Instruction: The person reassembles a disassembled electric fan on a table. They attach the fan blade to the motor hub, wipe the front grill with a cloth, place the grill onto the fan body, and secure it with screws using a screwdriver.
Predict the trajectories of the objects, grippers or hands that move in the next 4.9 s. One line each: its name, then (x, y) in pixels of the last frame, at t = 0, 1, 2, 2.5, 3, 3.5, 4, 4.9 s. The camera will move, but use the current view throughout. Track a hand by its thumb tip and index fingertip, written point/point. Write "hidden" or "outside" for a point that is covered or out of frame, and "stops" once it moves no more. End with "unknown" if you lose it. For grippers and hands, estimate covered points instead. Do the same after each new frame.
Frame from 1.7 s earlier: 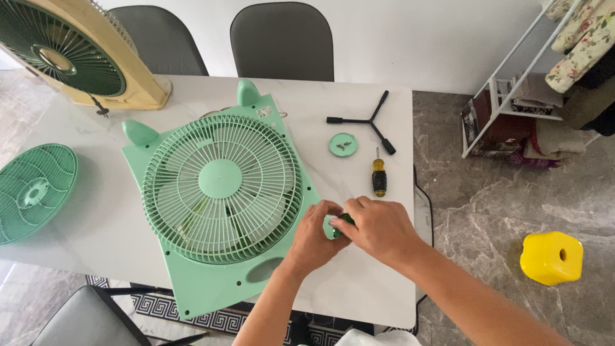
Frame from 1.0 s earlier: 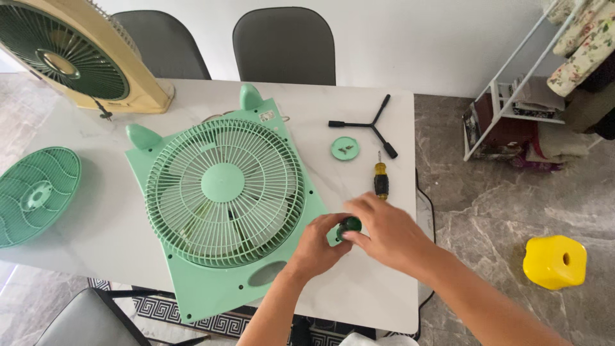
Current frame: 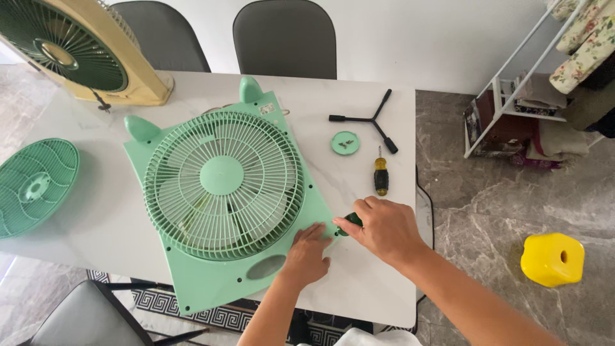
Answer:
green and black screwdriver: (350, 223) (344, 228) (316, 240) (300, 242) (307, 233) (298, 244) (403, 170) (425, 173)
left hand: (326, 261)/(329, 239) (327, 263)/(332, 239) (300, 266)/(290, 245) (300, 265)/(287, 244) (301, 266)/(285, 250) (300, 269)/(285, 254) (336, 179)/(336, 175) (348, 148)/(347, 148)
right hand: (338, 224)/(361, 217) (335, 237)/(351, 210) (315, 242)/(326, 223) (299, 249)/(306, 226) (309, 235)/(318, 215) (301, 254)/(305, 231) (421, 168)/(428, 161) (441, 173)/(448, 172)

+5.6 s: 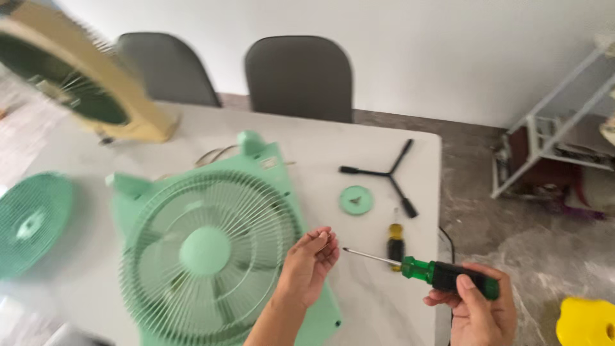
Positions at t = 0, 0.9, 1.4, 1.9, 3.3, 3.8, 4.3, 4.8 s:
green and black screwdriver: (430, 273) (356, 338) (374, 317) (336, 339) outside outside outside outside
small metal screw: (331, 234) (273, 320) (297, 316) (276, 344) hidden hidden hidden hidden
left hand: (323, 234)/(327, 230) (263, 321)/(270, 316) (281, 336)/(289, 325) (284, 341)/(281, 325) stops
right hand: (466, 276)/(467, 266) outside/(392, 326) (401, 313)/(398, 305) (351, 340)/(358, 322) outside outside outside outside/(266, 338)

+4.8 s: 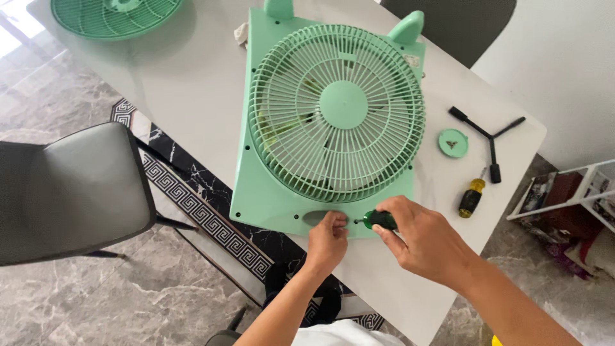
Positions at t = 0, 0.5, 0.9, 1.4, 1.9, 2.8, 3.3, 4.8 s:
green and black screwdriver: (376, 220) (377, 220) (382, 223) (380, 219) (382, 217) (389, 220) (387, 223) (391, 226)
left hand: (338, 231)/(343, 218) (340, 230)/(344, 216) (338, 230)/(344, 216) (350, 231)/(356, 210) (376, 227)/(372, 200) (379, 236)/(379, 202) (379, 237)/(377, 206) (376, 241)/(374, 203)
right hand: (378, 229)/(385, 208) (377, 231)/(384, 210) (382, 235)/(389, 211) (377, 234)/(385, 211) (382, 225)/(387, 205) (386, 229)/(393, 208) (388, 237)/(386, 210) (386, 237)/(384, 206)

